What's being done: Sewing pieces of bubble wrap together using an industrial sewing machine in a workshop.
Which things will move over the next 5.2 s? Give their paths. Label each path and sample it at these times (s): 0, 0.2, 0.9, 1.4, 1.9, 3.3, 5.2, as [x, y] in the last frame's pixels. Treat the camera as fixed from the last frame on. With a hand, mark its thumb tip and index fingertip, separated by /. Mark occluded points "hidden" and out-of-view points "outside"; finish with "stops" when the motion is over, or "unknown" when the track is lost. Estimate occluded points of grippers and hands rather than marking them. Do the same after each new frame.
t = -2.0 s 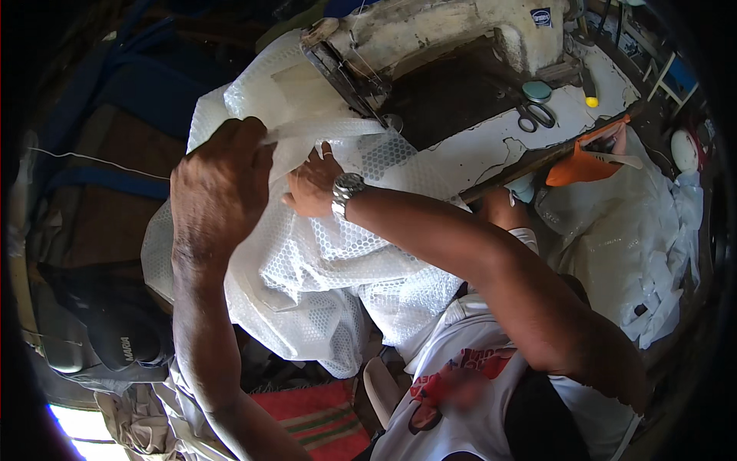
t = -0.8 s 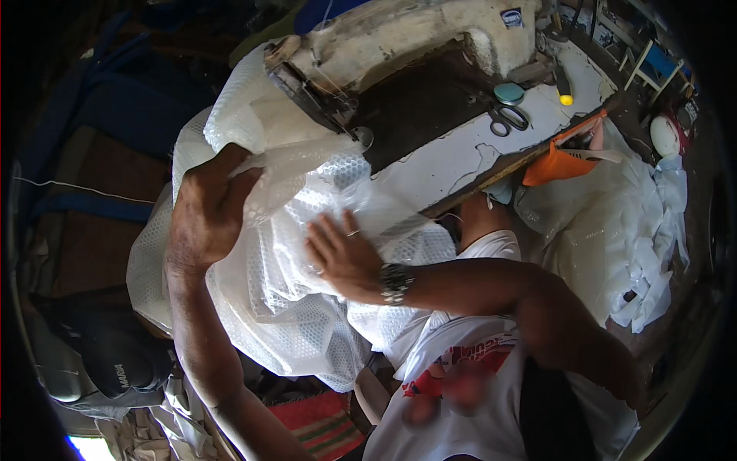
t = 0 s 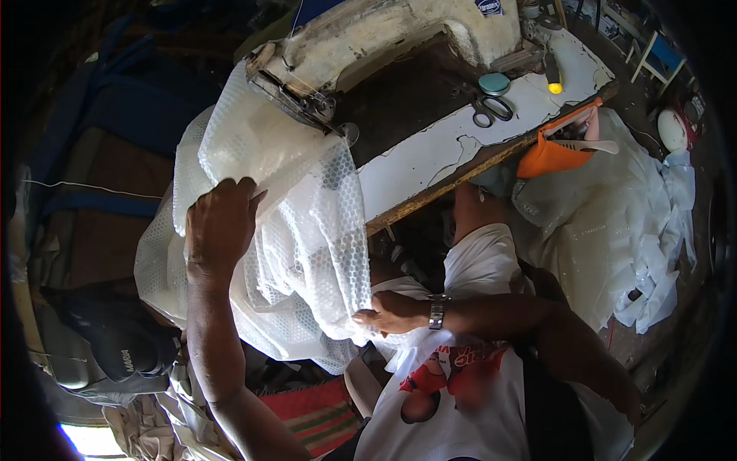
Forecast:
large translucent bubble wrap sheet: [271, 213] [256, 209] [265, 208] [268, 204] [264, 209] [262, 221] [257, 231]
left hand: [266, 198]/[250, 200] [326, 229]/[318, 223] [348, 246]/[339, 242] [347, 243]/[340, 239] [362, 243]/[358, 234] [363, 246]/[357, 238] [353, 167]/[343, 147]
right hand: [354, 315]/[371, 324] [373, 322]/[398, 317] [356, 131]/[350, 127] [353, 125]/[347, 122] [376, 150]/[347, 147] [399, 186]/[364, 168] [389, 194]/[388, 183]

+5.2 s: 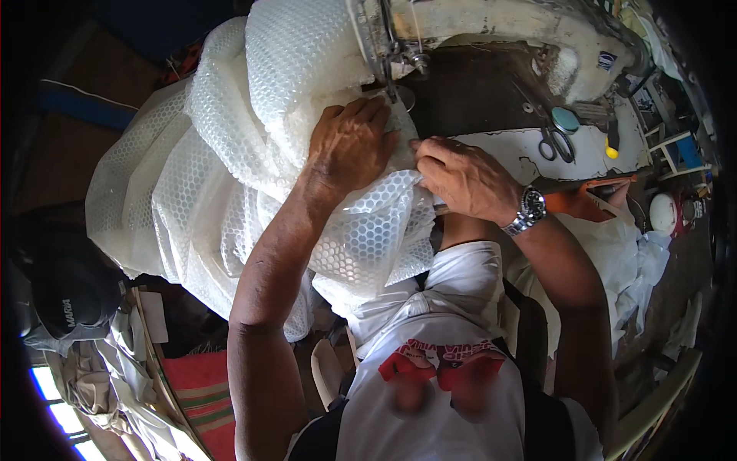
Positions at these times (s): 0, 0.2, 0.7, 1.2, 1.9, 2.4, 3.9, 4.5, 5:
large translucent bubble wrap sheet: [253, 179] [258, 170] [259, 165] [261, 167] [263, 159] [263, 161] [259, 162] stops
left hand: [394, 137]/[388, 111] [389, 132]/[384, 104] [390, 140]/[390, 112] [394, 134]/[390, 105] [386, 134]/[382, 106] [384, 132]/[380, 103] [368, 87]/[368, 80] [377, 89]/[374, 77] [375, 85]/[373, 74]
right hand: [428, 183]/[433, 171] [423, 185]/[424, 171] [424, 191]/[422, 174] [424, 189]/[420, 170] [418, 186]/[422, 171] [418, 183]/[421, 168] [421, 169]/[420, 161] [422, 166]/[420, 158] [422, 158]/[412, 142]

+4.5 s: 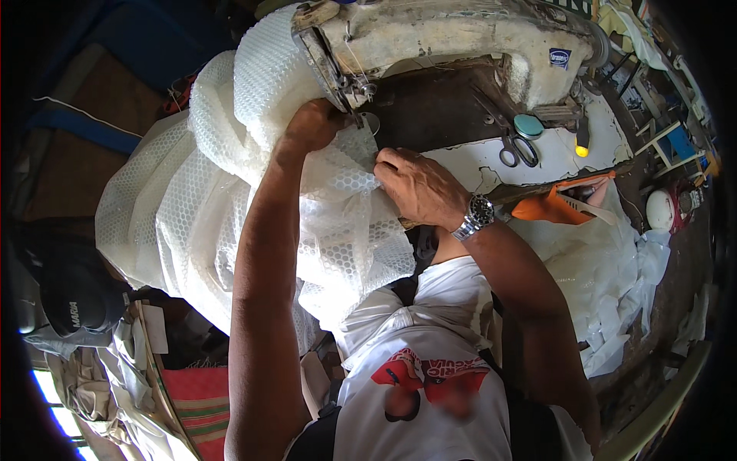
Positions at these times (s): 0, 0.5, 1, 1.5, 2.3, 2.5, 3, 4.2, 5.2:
large translucent bubble wrap sheet: [248, 184] [246, 183] [250, 177] [251, 176] [254, 194] [254, 194] [244, 189] [236, 176] [232, 177]
sewing machine handwheel: [597, 47] [597, 47] [597, 47] [597, 47] [617, 45] [622, 52] [615, 57] [595, 44] [595, 44]
left hand: [351, 117]/[349, 106] [350, 113]/[349, 103] [348, 111]/[350, 99] [345, 108]/[344, 94] [357, 139]/[341, 100] [357, 139]/[345, 106] [335, 146]/[330, 128] [308, 180]/[305, 171] [331, 164]/[325, 163]
right hand: [389, 185]/[387, 178] [389, 177]/[379, 164] [387, 176]/[378, 164] [381, 171]/[374, 159] [610, 25]/[605, 30] [625, 61]/[624, 56] [616, 59]/[615, 59] [445, 133]/[435, 124] [376, 177]/[371, 165]

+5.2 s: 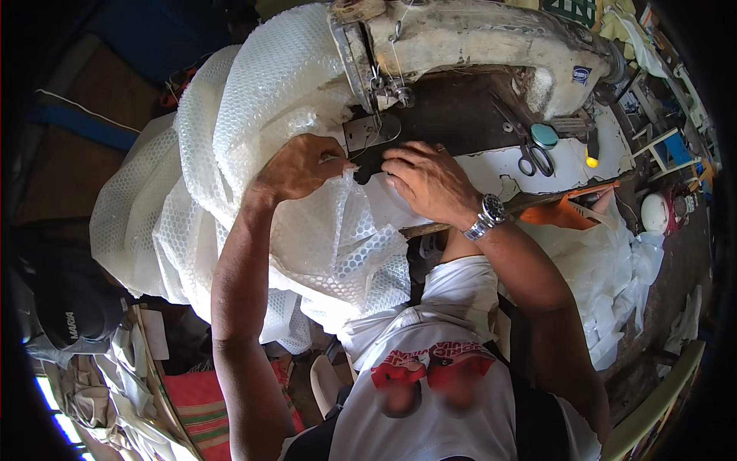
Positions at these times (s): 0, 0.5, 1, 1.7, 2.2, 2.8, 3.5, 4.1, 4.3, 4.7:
large translucent bubble wrap sheet: [242, 179] [248, 190] [271, 180] [255, 184] [268, 189] [270, 188] [272, 196] [276, 187] [273, 183] [270, 182]
left hand: [349, 167]/[341, 165] [333, 133]/[334, 117] [356, 117]/[352, 107] [365, 163]/[362, 150] [374, 150]/[365, 138] [372, 153]/[366, 148] [376, 153]/[368, 146] [372, 148]/[366, 139] [371, 143]/[367, 138] [370, 124]/[363, 120]
right hand: [395, 182]/[389, 169] [358, 211]/[375, 162] [396, 231]/[414, 188] [387, 162]/[390, 149] [400, 147]/[404, 142] [397, 126]/[404, 121] [419, 144]/[410, 134] [404, 182]/[398, 153] [404, 182]/[400, 154] [401, 162]/[397, 137]

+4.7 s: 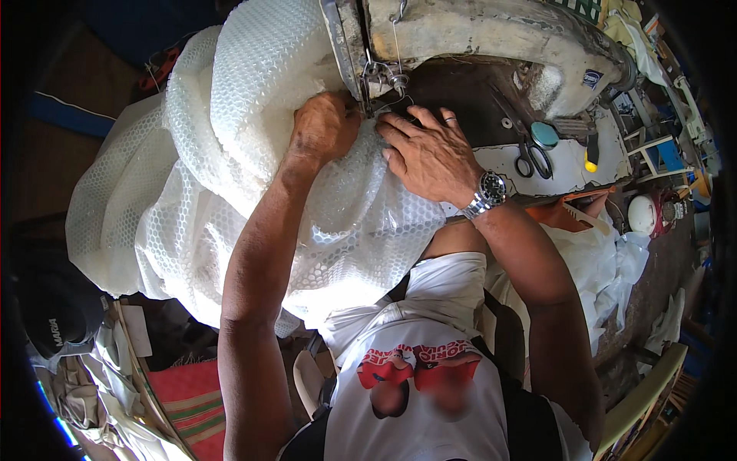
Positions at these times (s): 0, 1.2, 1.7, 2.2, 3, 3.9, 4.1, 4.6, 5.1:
large translucent bubble wrap sheet: [248, 173] [242, 172] [253, 175] [255, 185] [241, 170] [240, 185] [264, 168] [278, 162] [241, 178]
left hand: [357, 111]/[350, 106] [347, 200]/[317, 162] [195, 242]/[173, 234] [189, 255]/[173, 246] [156, 132]/[141, 120] [352, 265]/[350, 253] [371, 270]/[366, 261] [370, 265]/[360, 267] [375, 268]/[367, 266]
right hand: [390, 153]/[386, 126] [628, 49]/[614, 52] [638, 65]/[630, 64] [516, 259]/[509, 237] [361, 338]/[380, 328] [379, 309]/[392, 303] [432, 278]/[434, 255] [532, 154]/[538, 132] [387, 171]/[380, 136]

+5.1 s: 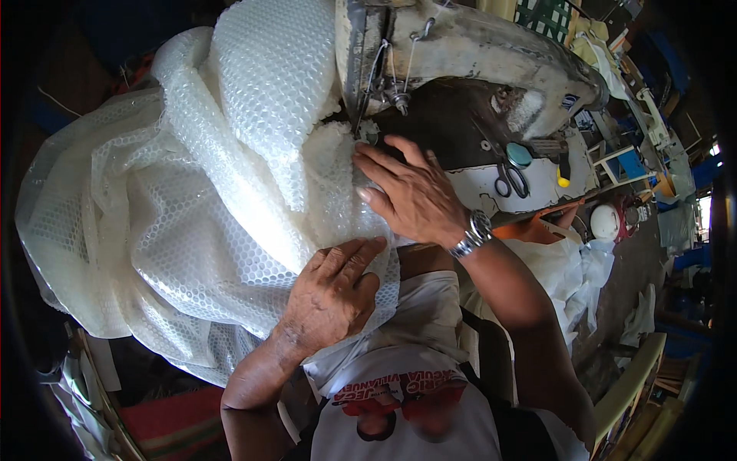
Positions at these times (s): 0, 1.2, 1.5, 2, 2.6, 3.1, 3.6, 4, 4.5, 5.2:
large translucent bubble wrap sheet: [219, 196] [221, 212] [227, 205] [217, 203] [208, 211] [210, 202] [219, 194] [211, 195] [217, 196] [166, 183]
left hand: [363, 292]/[356, 290] [363, 293]/[361, 282] [363, 293]/[362, 283] [345, 177]/[348, 154] [342, 171]/[344, 146] [330, 107]/[326, 98] [317, 107]/[327, 88] [320, 92]/[330, 77] [167, 17]/[162, 21] [85, 386]/[70, 402]
right hand: [373, 192]/[365, 156] [381, 224]/[365, 194] [387, 228]/[370, 198] [376, 245]/[369, 213] [377, 225]/[376, 201] [374, 212]/[364, 182] [364, 206]/[358, 172] [358, 197]/[355, 162] [420, 221]/[419, 192] [424, 221]/[424, 202]

